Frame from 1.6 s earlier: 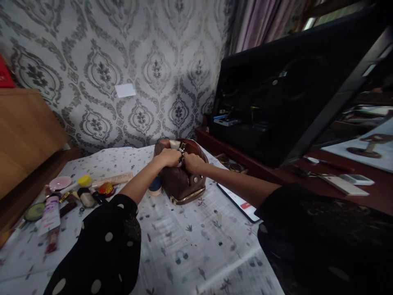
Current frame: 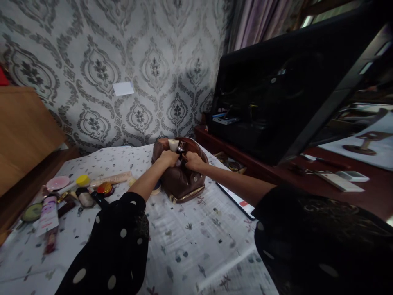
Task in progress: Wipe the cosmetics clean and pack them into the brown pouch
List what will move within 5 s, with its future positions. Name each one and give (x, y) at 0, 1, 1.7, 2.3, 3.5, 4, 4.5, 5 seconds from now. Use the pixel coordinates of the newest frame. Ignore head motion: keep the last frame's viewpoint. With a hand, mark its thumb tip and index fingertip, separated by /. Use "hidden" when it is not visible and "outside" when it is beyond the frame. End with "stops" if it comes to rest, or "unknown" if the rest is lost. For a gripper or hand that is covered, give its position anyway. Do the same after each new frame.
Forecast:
blue wiping cloth: hidden hidden (143, 200) (141, 215) (126, 197) (142, 190) (140, 194) (140, 194)
cream jar with navy lid: (155, 188) (155, 188) (155, 188) (155, 188) (147, 191) (150, 194) (146, 199) (146, 201)
left hand: (177, 162)/(177, 159) (178, 161)/(177, 157) (148, 180)/(149, 182) (147, 213)/(149, 209) (132, 191)/(134, 194) (145, 189)/(146, 183) (145, 192)/(144, 183) (145, 193)/(145, 189)

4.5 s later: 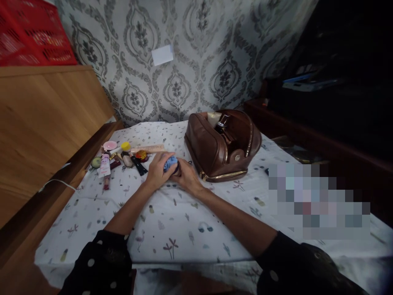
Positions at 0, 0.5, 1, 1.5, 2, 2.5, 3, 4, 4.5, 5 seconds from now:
blue wiping cloth: (170, 164) (171, 164) (165, 162) (161, 161) (167, 162) (166, 162) (165, 162) (167, 163) (167, 175) (166, 173)
left hand: (175, 163)/(175, 155) (176, 164)/(176, 161) (171, 159)/(171, 162) (168, 157)/(171, 159) (174, 163)/(173, 158) (175, 162)/(174, 160) (173, 159)/(173, 160) (171, 156)/(178, 156) (166, 152)/(176, 159) (167, 153)/(172, 159)
right hand: (172, 175)/(171, 162) (172, 176)/(174, 165) (169, 177)/(172, 164) (172, 176)/(173, 160) (173, 177)/(175, 164) (174, 179)/(174, 166) (171, 178)/(173, 164) (172, 175)/(176, 165) (174, 167)/(179, 156) (170, 173)/(178, 155)

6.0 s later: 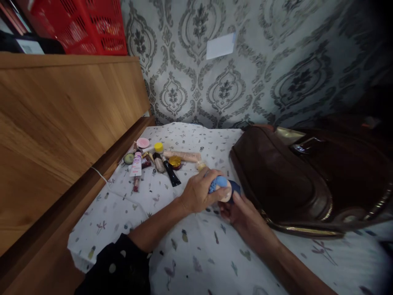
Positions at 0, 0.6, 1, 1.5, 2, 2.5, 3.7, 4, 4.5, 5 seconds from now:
blue wiping cloth: (218, 184) (204, 210) (209, 188) (159, 163) (150, 162) (172, 172) (216, 191) (218, 187) (234, 211) (203, 192)
cream jar with navy lid: (228, 191) (222, 193) (221, 194) (215, 187) stops
foundation bottle with black cap: (158, 163) (158, 163) (158, 163) (157, 162) (155, 161) (185, 163) (227, 218) (233, 217) (246, 198) (226, 220)
left hand: (231, 188)/(225, 179) (214, 177)/(214, 186) (218, 188)/(216, 184) (163, 162)/(156, 159) (156, 162)/(152, 159) (184, 169)/(174, 161) (218, 193)/(217, 180) (219, 197)/(221, 182) (234, 214)/(242, 208) (207, 184)/(204, 183)
right hand: (232, 191)/(221, 189) (220, 203)/(224, 184) (223, 197)/(222, 189) (222, 201)/(220, 184) (224, 202)/(221, 186) (220, 209)/(212, 199) (237, 201)/(214, 198) (241, 198)/(222, 203) (264, 193)/(234, 197) (221, 210)/(219, 216)

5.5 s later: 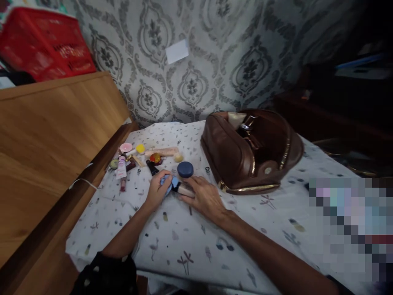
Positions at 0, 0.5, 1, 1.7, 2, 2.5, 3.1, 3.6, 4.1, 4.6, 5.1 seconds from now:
blue wiping cloth: (169, 182) (171, 178) (185, 169) (188, 173) (188, 173) (185, 173) (187, 175) (185, 174) (187, 176) (186, 172) (185, 174)
cream jar with navy lid: (185, 171) (185, 171) (192, 175) (192, 178) (194, 177) (191, 176) (192, 183) (192, 183) (192, 183) (191, 181) (190, 179)
left hand: (171, 176)/(173, 178) (172, 175)/(175, 172) (190, 170)/(190, 161) (195, 175)/(194, 167) (195, 174)/(194, 166) (192, 173)/(193, 167) (194, 174)/(193, 169) (193, 175)/(191, 171) (194, 173)/(194, 170) (190, 177)/(192, 172) (184, 166)/(188, 166)
right hand: (180, 195)/(181, 182) (187, 184)/(188, 185) (192, 185)/(192, 174) (183, 186)/(189, 174) (185, 186)/(190, 173) (188, 184)/(189, 169) (214, 162)/(210, 157) (208, 166)/(204, 166) (207, 168)/(202, 165) (187, 182)/(185, 177) (185, 184)/(189, 165)

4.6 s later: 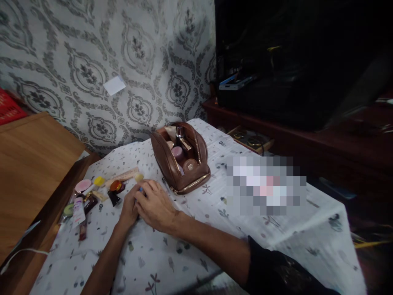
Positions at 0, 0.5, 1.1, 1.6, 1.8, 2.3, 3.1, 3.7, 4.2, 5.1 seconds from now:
blue wiping cloth: (141, 191) (140, 193) (140, 197) (135, 205) (132, 203) (132, 193) hidden hidden hidden hidden
cream jar with navy lid: (147, 198) (146, 196) (148, 195) (144, 195) (141, 195) (137, 183) (189, 129) (189, 130) (186, 133) hidden
pale pink cosmetic tube: (181, 170) hidden hidden hidden hidden hidden hidden hidden hidden (167, 140)
left hand: (143, 194)/(147, 188) (135, 187)/(143, 184) (138, 188)/(139, 199) (138, 188)/(140, 197) (133, 186)/(137, 193) (135, 169)/(135, 175) (176, 156)/(179, 157) (177, 167)/(178, 170) (175, 153)/(178, 147) (164, 145)/(163, 137)
right hand: (138, 202)/(135, 197) (142, 203)/(141, 183) (148, 202)/(146, 183) (140, 200)/(141, 180) (136, 204)/(138, 181) (132, 194)/(132, 164) (186, 126)/(195, 113) (185, 129)/(196, 111) (181, 137)/(184, 120) (181, 157)/(173, 155)

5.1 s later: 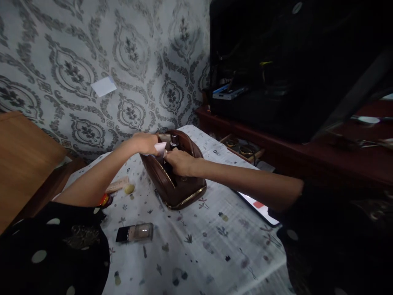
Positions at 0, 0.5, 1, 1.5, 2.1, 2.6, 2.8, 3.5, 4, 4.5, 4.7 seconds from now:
blue wiping cloth: hidden hidden hidden (155, 157) (135, 154) (146, 145) (138, 166) (143, 223) (140, 224) (138, 214) (137, 215)
left hand: (158, 154)/(157, 145) (161, 155)/(157, 146) (161, 156)/(156, 148) (164, 156)/(154, 155) (167, 155)/(160, 154) (148, 135)/(148, 138) (139, 154)/(140, 159) (149, 234)/(150, 220) (137, 216)/(140, 220) stops
right hand: (175, 168)/(167, 165) (177, 173)/(167, 172) (175, 168)/(168, 167) (181, 166)/(174, 163) (174, 161)/(169, 159) (190, 150)/(183, 152) (195, 161)/(187, 163) (157, 237)/(149, 223) (138, 235)/(132, 214) (175, 173)/(175, 175) (181, 166)/(184, 176)

